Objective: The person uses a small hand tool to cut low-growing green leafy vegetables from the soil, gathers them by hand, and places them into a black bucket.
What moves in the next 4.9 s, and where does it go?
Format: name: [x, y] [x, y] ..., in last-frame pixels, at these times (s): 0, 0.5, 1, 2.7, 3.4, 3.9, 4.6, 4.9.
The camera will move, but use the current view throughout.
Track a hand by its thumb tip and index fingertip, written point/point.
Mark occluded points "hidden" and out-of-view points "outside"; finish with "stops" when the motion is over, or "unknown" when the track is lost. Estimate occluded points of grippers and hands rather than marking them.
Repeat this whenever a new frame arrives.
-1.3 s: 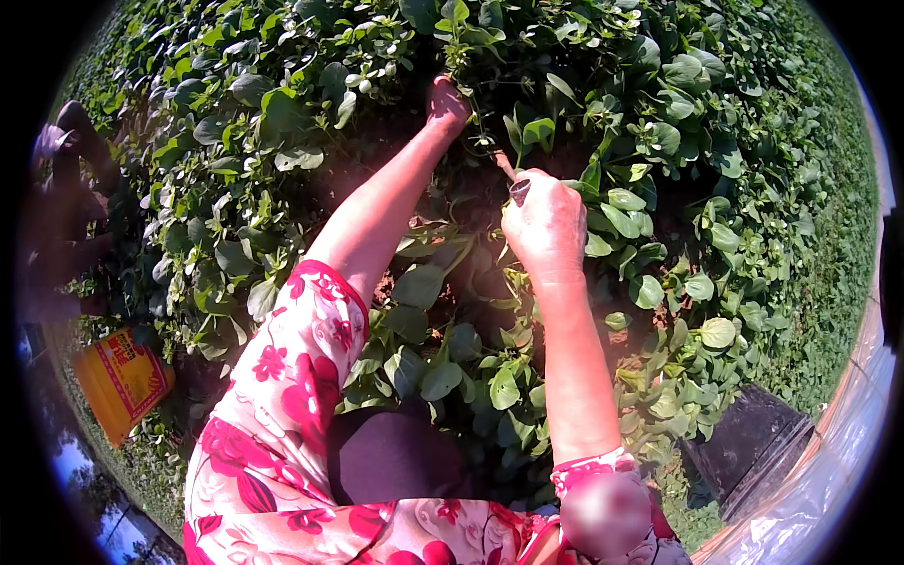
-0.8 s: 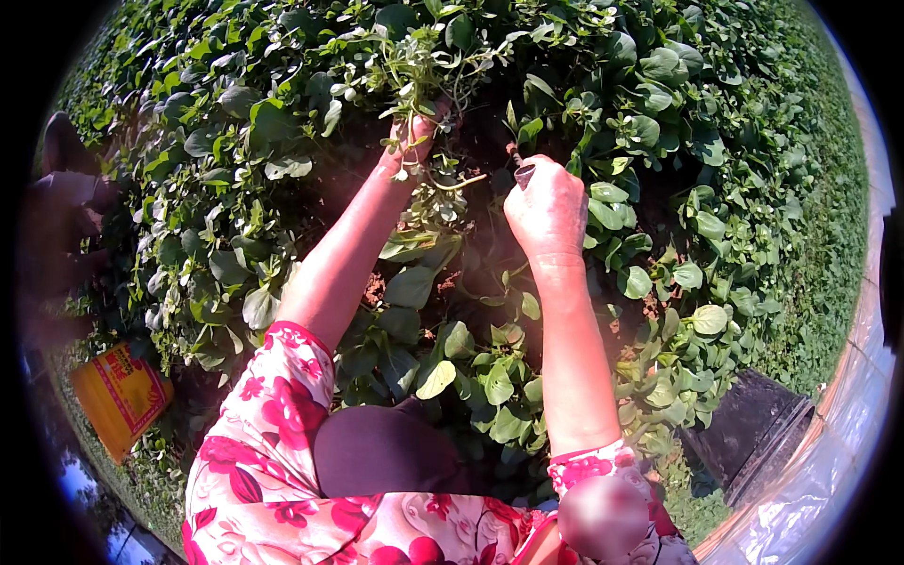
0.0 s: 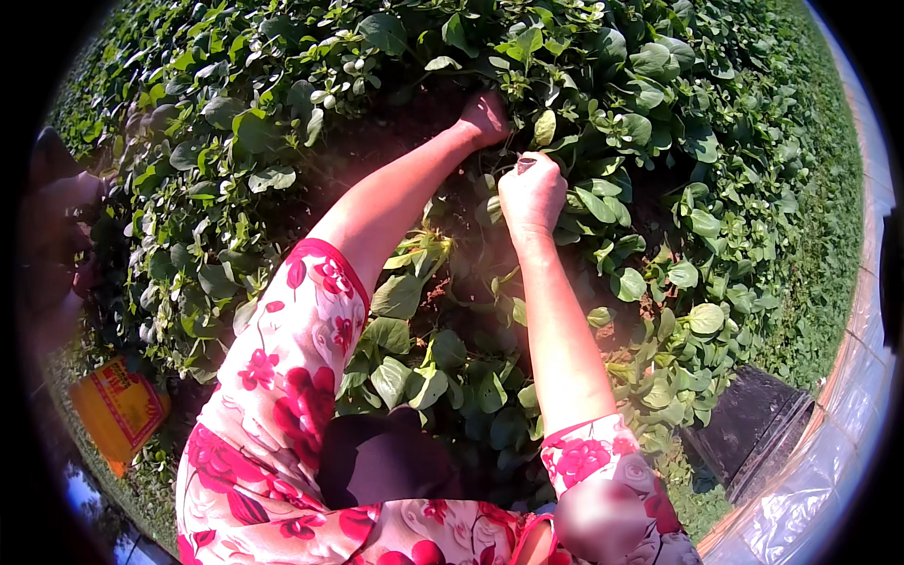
small hand weeding knife: [524, 162] [546, 177] [557, 162] [571, 170] [587, 140] [593, 127] [585, 125] [572, 114]
bunch of small-leaved green stems: [520, 82] [478, 78] [503, 81] [586, 97] [517, 57] [565, 49] [544, 39] [544, 40]
left hand: [503, 122]/[496, 123] [491, 83]/[487, 73] [502, 97]/[497, 80] [565, 121]/[561, 110] [542, 82]/[542, 66] [569, 82]/[555, 66] [553, 53]/[557, 52] [549, 65]/[550, 58]
right hand: [521, 172]/[519, 165] [557, 194]/[555, 188] [564, 182]/[566, 170] [570, 180]/[572, 164] [607, 160]/[607, 157] [591, 135]/[588, 138] [581, 134]/[582, 132] [571, 124]/[576, 128]

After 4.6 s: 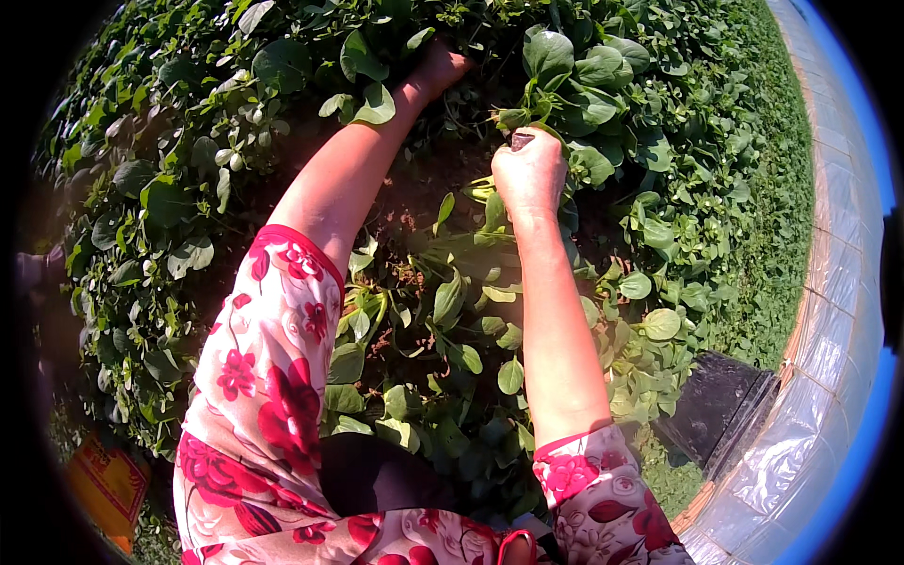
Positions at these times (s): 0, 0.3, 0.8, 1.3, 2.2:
small hand weeding knife: [516, 138] [500, 125] [473, 117] [474, 110] [506, 163]
bunch of small-leaved green stems: [466, 35] [465, 36] [472, 29] [469, 35] [527, 52]
left hand: [475, 51]/[480, 49] [472, 65]/[472, 56] [488, 62]/[480, 50] [476, 57]/[474, 42] [529, 85]/[524, 69]
right hand: [512, 151]/[512, 146] [500, 138]/[505, 142] [491, 139]/[490, 117] [480, 131]/[482, 112] [478, 138]/[489, 138]

